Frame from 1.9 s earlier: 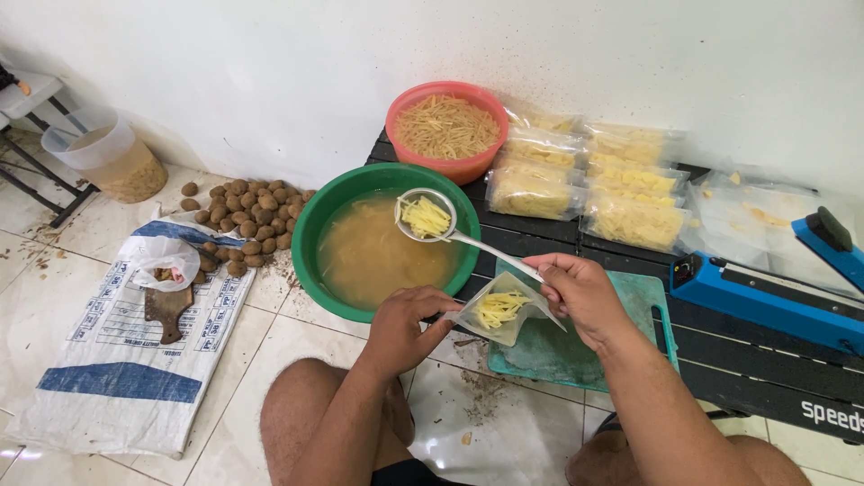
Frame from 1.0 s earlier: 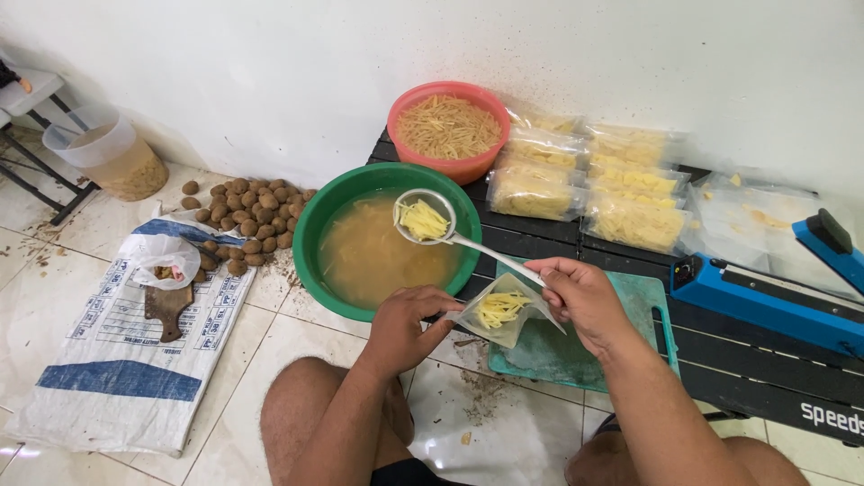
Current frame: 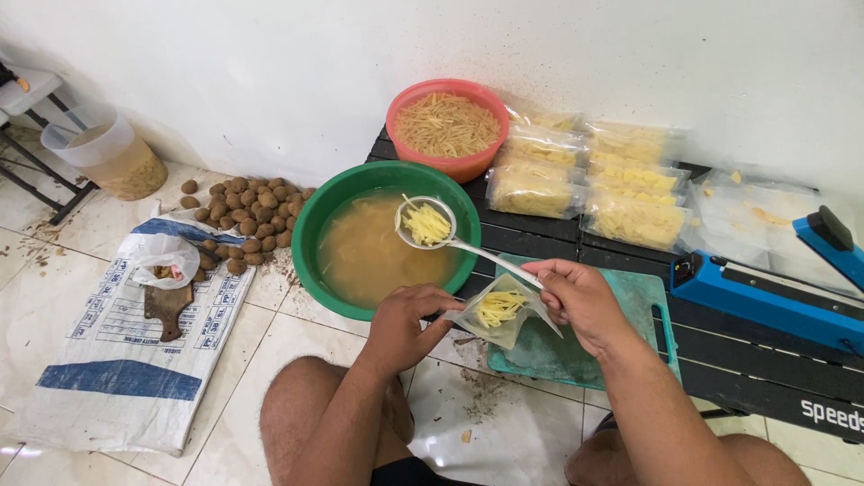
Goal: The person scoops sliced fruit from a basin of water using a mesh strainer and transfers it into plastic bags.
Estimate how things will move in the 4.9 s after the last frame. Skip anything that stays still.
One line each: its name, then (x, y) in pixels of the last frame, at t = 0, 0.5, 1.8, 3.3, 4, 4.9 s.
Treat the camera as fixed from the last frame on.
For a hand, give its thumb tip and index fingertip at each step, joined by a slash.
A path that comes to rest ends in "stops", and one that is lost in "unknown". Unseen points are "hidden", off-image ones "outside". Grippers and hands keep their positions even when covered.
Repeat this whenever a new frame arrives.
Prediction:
metal mesh strainer: (451, 240) (445, 243) (447, 234) (465, 225) (460, 235) (456, 238)
scoop of yellow sliced strips: (425, 224) (419, 225) (420, 214) (439, 205) (436, 219) (431, 222)

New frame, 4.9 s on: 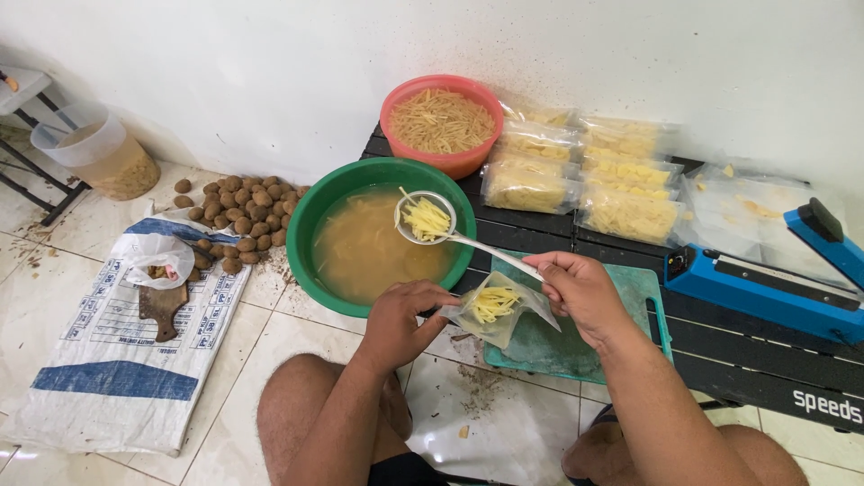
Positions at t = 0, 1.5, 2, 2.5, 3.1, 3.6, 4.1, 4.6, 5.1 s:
metal mesh strainer: (451, 235) (454, 234) (454, 237) (449, 243) (456, 238) (456, 237) (530, 232) (556, 261) (557, 270)
open clear plastic bag with a few yellow strips: (494, 306) (493, 305) (493, 305) (495, 305) (494, 305) (494, 305) (492, 291) (481, 286) (480, 290)
scoop of yellow sliced strips: (425, 219) (428, 217) (428, 221) (423, 225) (431, 222) (431, 219) (492, 211) (515, 243) (517, 260)
left hand: (445, 316)/(458, 305) (444, 315)/(458, 306) (444, 316)/(458, 306) (445, 316)/(458, 306) (444, 316)/(459, 305) (446, 316)/(458, 305) (447, 302)/(450, 298) (444, 290)/(447, 289) (447, 289)/(449, 285)
right hand: (544, 267)/(526, 259) (544, 273)/(528, 267) (543, 274)/(527, 266) (545, 275)/(528, 268) (547, 274)/(531, 267) (553, 272)/(535, 264) (686, 288)/(656, 277) (726, 309)/(694, 298) (714, 309)/(685, 300)

